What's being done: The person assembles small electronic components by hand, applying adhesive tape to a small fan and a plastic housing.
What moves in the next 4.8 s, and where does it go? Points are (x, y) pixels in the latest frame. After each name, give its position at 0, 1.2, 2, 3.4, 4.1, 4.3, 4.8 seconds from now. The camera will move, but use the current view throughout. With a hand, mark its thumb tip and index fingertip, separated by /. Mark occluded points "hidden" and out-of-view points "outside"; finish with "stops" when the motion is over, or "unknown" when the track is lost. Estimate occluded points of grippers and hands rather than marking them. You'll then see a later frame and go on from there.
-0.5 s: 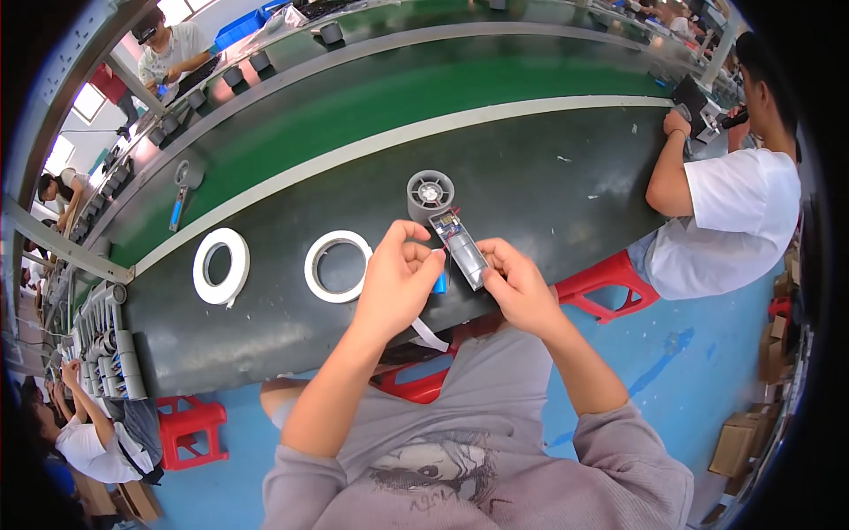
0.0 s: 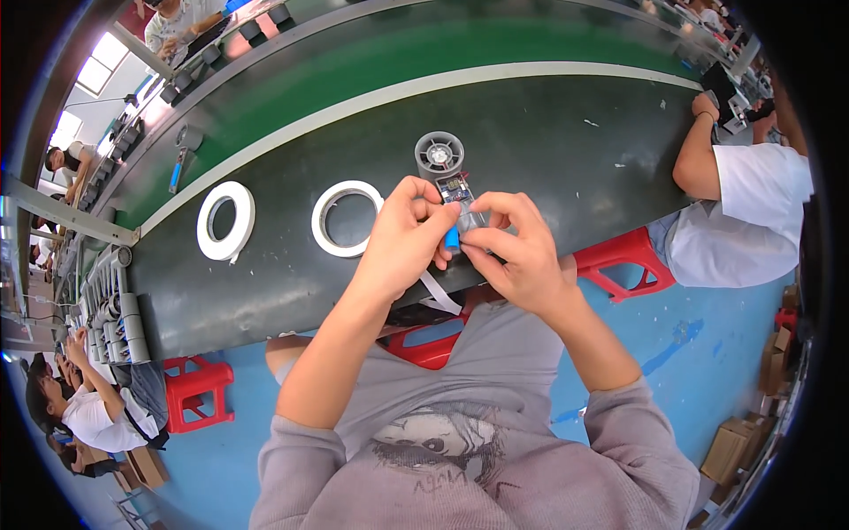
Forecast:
small gray handheld fan with open housing: (451, 187) (464, 176) (464, 176) (464, 176) (461, 180) (456, 179) (450, 181)
blue cylindrical battery: (451, 237) (463, 230) (467, 227) (501, 198) (484, 227) stops
white tape roll with trailing backing strip: (349, 219) (356, 214) (421, 242) (380, 243) stops
left hand: (458, 204)/(442, 202) (370, 247)/(365, 228) (436, 282)/(431, 263) (436, 166)/(411, 132) (473, 174)/(464, 130) stops
right hand: (473, 249)/(471, 231) (475, 252)/(463, 209) (479, 254)/(465, 200) (511, 212)/(491, 183) (503, 245)/(483, 205) (500, 244)/(481, 206) (493, 225)/(492, 192)

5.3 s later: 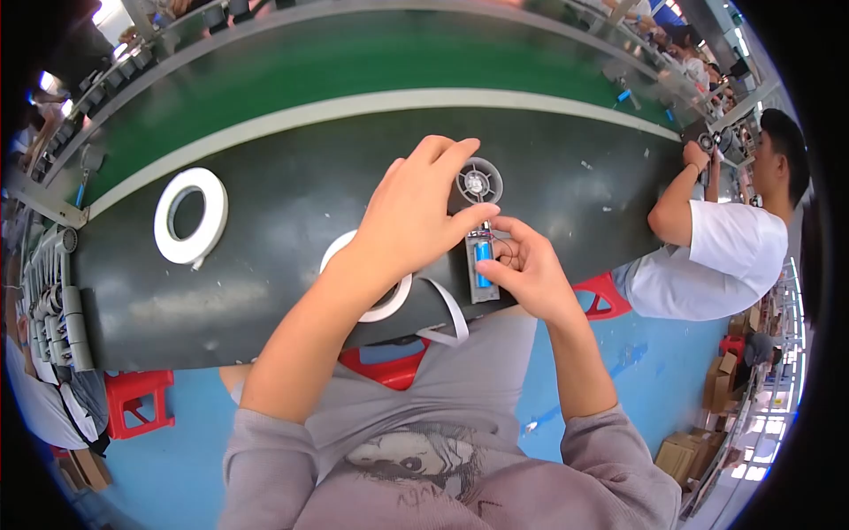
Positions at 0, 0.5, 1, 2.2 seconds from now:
small gray handheld fan with open housing: (479, 227) (468, 64) (429, 34) (429, 34)
blue cylindrical battery: (483, 262) (463, 82) (408, 42) (408, 42)
white tape roll with trailing backing strip: (365, 276) (365, 276) (337, 224) (341, 231)
left hand: (479, 208)/(468, 153) (368, 301)/(350, 265) (363, 267)/(351, 258) (358, 272)/(357, 259)
right hand: (477, 263)/(478, 226) (459, 78)/(457, 78) (438, 87)/(440, 75) (589, 107)/(605, 104)

